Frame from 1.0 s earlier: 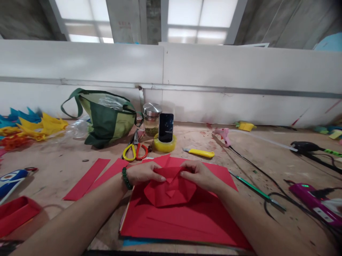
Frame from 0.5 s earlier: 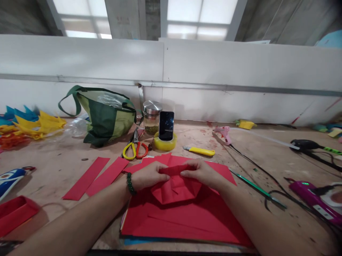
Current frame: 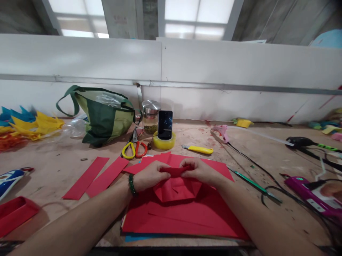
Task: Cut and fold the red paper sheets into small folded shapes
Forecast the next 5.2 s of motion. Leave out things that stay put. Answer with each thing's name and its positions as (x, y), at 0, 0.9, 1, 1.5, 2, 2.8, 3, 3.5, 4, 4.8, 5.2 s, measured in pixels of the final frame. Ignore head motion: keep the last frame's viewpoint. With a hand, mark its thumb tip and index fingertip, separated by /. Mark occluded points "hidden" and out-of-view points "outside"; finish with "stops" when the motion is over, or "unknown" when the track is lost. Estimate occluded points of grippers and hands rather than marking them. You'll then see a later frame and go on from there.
partly folded red paper: (176, 183) (175, 188) (174, 190) (177, 186) (173, 187) (173, 196) (172, 199) (175, 204) (177, 196) (180, 194) (180, 199)
left hand: (172, 178)/(177, 177) (173, 182)/(179, 175) (175, 180)/(177, 174) (169, 179)/(172, 177) (169, 182)/(171, 179) (173, 184)/(175, 180) (174, 185)/(174, 182) (176, 187)/(175, 182) unknown
right hand: (180, 176)/(181, 172) (181, 174)/(180, 173) (179, 175)/(177, 175) (189, 169)/(183, 168) (191, 171)/(181, 171) (193, 176)/(184, 181) (192, 179)/(181, 183) (183, 176)/(174, 161) (178, 173)/(178, 169) (182, 169)/(183, 172) (177, 170)/(179, 157)

